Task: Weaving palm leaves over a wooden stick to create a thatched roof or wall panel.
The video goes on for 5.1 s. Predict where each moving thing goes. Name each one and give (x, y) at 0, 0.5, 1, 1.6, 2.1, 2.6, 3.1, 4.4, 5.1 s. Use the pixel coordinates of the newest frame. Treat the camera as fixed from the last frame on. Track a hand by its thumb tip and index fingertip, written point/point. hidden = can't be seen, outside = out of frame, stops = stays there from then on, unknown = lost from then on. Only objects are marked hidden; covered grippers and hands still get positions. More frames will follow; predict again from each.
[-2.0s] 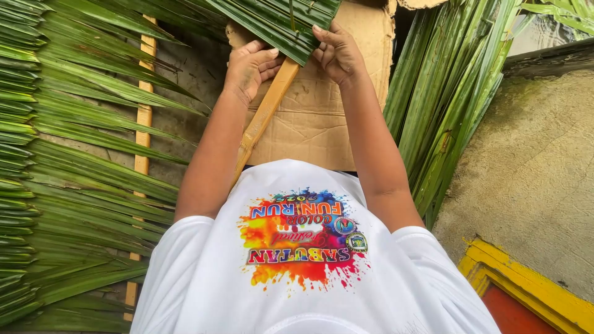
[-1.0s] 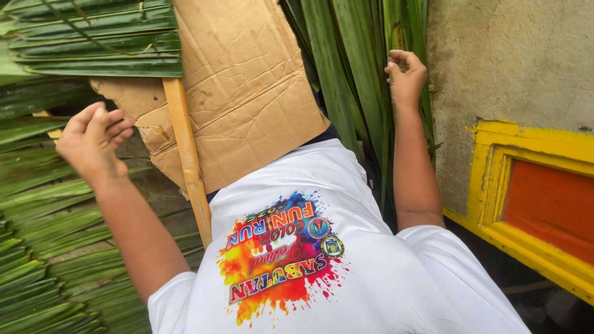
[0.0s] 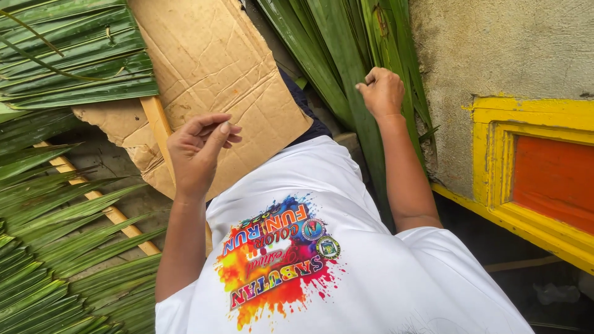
pair of long green palm leaves: hidden hidden hidden hidden hidden hidden hidden (336, 39) (348, 55)
single green palm leaf: (351, 70) (338, 42) (336, 33) (352, 46) (291, 39) (293, 41) (357, 50) hidden hidden
left hand: (228, 126)/(227, 117) (230, 123)/(233, 118) (231, 122)/(234, 116) (266, 79)/(255, 56) (280, 14)/outside (268, 16)/outside outside (305, 87)/(313, 76) (318, 11)/outside
right hand: (360, 86)/(369, 84) (340, 50)/(345, 42) (324, 42)/(339, 37) (345, 41)/(355, 41) (295, 82)/(308, 67) (295, 85)/(304, 45) (390, 5)/(387, 8) (285, 55)/(300, 37) (361, 45)/(385, 55)

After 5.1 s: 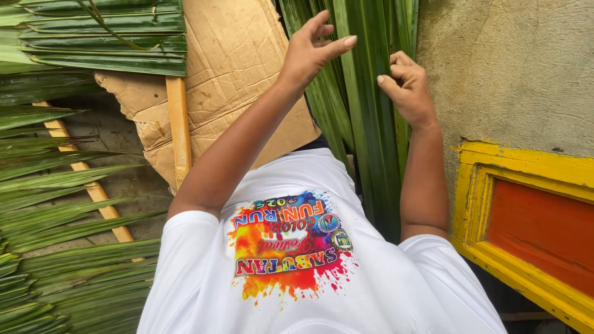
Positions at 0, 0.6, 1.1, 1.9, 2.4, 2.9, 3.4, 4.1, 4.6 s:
pair of long green palm leaves: (367, 83) (370, 63) (342, 55) (341, 61) (342, 61) (334, 62) (201, 95) (192, 99) (190, 99)
left hand: (353, 40)/(326, 10) (334, 18)/(301, 34) (340, 34)/(305, 49) (345, 37)/(333, 30) (346, 37)/(334, 30) (336, 35)/(325, 24) (85, 86)/(53, 106) (140, 84)/(139, 106) (142, 86)/(132, 113)
right hand: (379, 77)/(399, 90) (401, 89)/(453, 25) (353, 81)/(364, 62) (350, 89)/(361, 85) (350, 90)/(362, 86) (340, 93)/(355, 89) (256, 134)/(242, 110) (224, 114)/(223, 106) (202, 104)/(212, 100)

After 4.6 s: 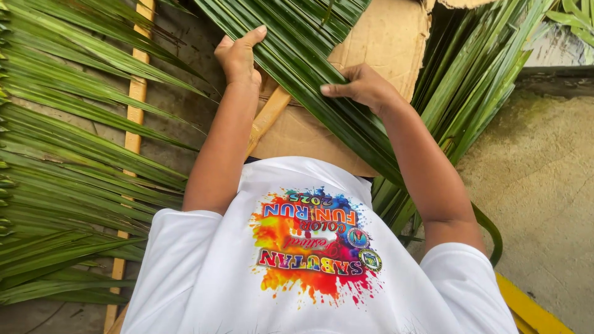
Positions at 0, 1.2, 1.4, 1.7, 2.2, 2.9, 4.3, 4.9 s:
wooden stick with folded palm thatch: (314, 23) (302, 34) (303, 27) (306, 21) (323, 6) (330, 21) stops
pair of long green palm leaves: (302, 72) (304, 78) (303, 75) (297, 73) (311, 70) (315, 72) (323, 72) (323, 71)
left hand: (262, 27)/(233, 43) (283, 106)/(268, 95) (280, 102)/(266, 95) (288, 96)/(285, 75) (281, 51)/(295, 44) (288, 43)/(296, 37) (306, 48)/(294, 54) (309, 47)/(287, 56)
right hand: (321, 90)/(324, 90) (306, 78)/(326, 60) (305, 76)/(327, 59) (303, 77)/(322, 60) (318, 73)/(333, 63) (321, 73)/(334, 63) (326, 72)/(338, 71) (327, 72)/(332, 66)

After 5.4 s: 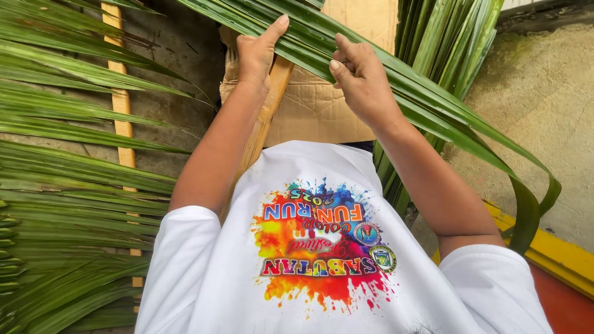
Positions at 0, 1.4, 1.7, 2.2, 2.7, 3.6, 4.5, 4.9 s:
wooden stick with folded palm thatch: (299, 7) (280, 19) (278, 12) outside outside outside outside outside
pair of long green palm leaves: (311, 45) (281, 34) (264, 34) (262, 13) (260, 10) (262, 5) (264, 8) (251, 12)
left hand: (288, 20)/(249, 47) (275, 16)/(270, 29) (252, 24)/(294, 38) outside outside outside outside/(270, 13) outside
right hand: (335, 62)/(337, 36) (275, 23)/(280, 20) (277, 26)/(283, 21) (314, 14)/outside (297, 18)/(314, 16) outside outside outside/(304, 4)

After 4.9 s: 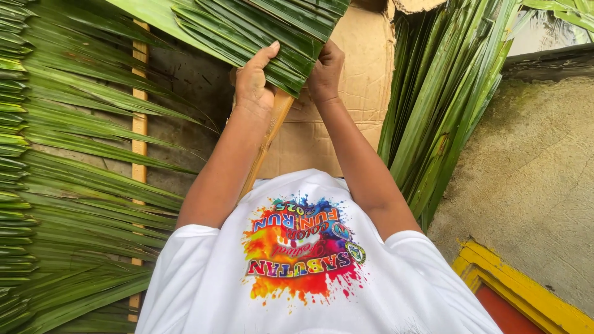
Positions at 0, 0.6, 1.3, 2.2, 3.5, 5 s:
wooden stick with folded palm thatch: (290, 35) (289, 35) (292, 31) (289, 24) (293, 16) (293, 20)
pair of long green palm leaves: (260, 58) (259, 54) (263, 49) (259, 46) (261, 36) (264, 38)
left hand: (278, 46)/(274, 47) (278, 46)/(274, 43) (283, 42)/(279, 40) (279, 37)/(277, 36) (285, 22)/(282, 29) (283, 25)/(277, 39)
right hand: (303, 48)/(307, 53) (322, 44)/(310, 39) (304, 87)/(312, 83) (308, 63)/outside (321, 52)/outside (312, 57)/(305, 73)

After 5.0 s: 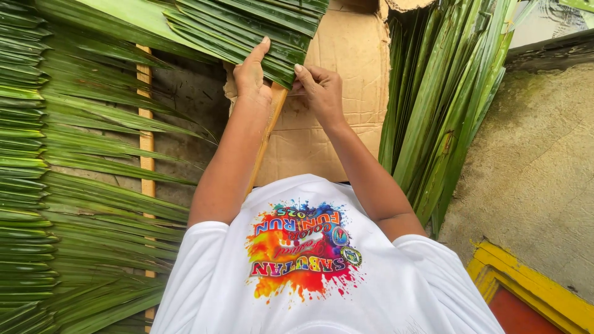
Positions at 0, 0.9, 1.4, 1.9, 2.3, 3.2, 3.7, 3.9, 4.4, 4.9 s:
wooden stick with folded palm thatch: (277, 32) (274, 31) (277, 32) (281, 27) (278, 33) (279, 26) (284, 22) stops
pair of long green palm leaves: (251, 52) (249, 50) (251, 52) (253, 45) (251, 50) (250, 45) (252, 40) stops
left hand: (269, 38)/(265, 51) (269, 29)/(266, 45) (265, 30)/(266, 38) (281, 53)/(274, 60) (277, 46)/(262, 59) (271, 41)/(255, 51) (272, 36)/(258, 51) (273, 37)/(258, 55) (272, 39)/(260, 53) (267, 33)/(259, 53)
right hand: (296, 67)/(292, 83) (301, 53)/(298, 74) (283, 86)/(285, 75) (288, 79)/(289, 69) (276, 89)/(292, 62) (291, 76)/(286, 71) (301, 65)/(293, 72) (301, 63)/(292, 70) (316, 39)/(314, 36) (302, 27)/(304, 34)

